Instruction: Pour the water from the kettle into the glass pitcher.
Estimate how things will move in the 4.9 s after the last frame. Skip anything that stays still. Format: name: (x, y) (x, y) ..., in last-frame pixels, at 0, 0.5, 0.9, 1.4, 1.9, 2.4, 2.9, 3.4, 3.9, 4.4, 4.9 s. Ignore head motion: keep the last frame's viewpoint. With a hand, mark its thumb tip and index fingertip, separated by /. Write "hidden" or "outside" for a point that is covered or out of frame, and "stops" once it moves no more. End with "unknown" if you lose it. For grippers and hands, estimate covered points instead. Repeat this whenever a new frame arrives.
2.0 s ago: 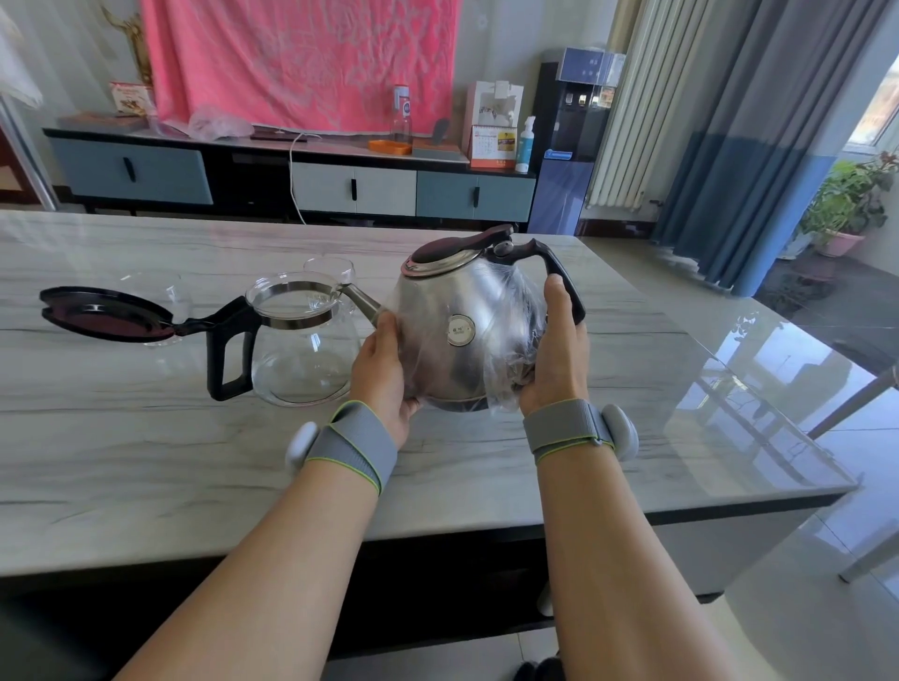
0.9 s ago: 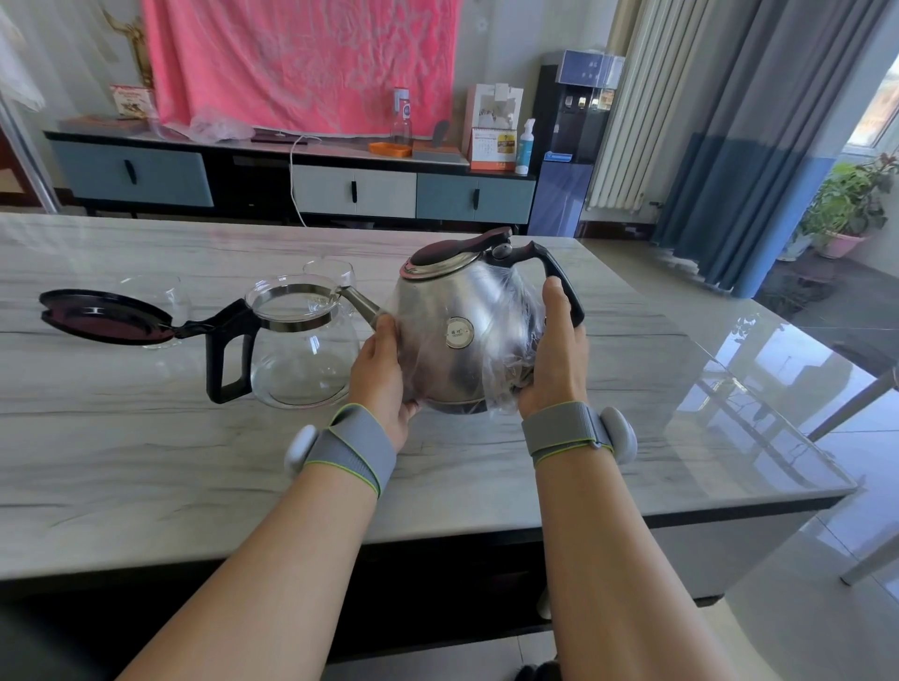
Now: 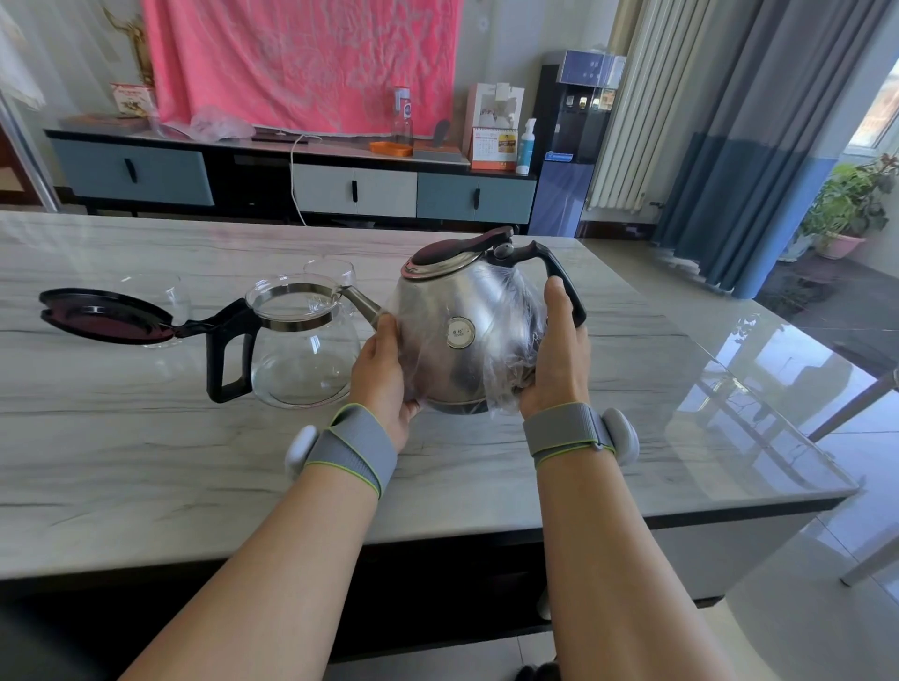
right hand: (545, 279)/(535, 289) (545, 278)/(535, 291) (546, 279)/(531, 298) (545, 280)/(536, 294) (545, 277)/(537, 292) (545, 277)/(536, 289) (547, 278)/(530, 307) (546, 277)/(540, 294) (544, 276)/(536, 292) (546, 276)/(539, 289) (550, 276)/(538, 305)

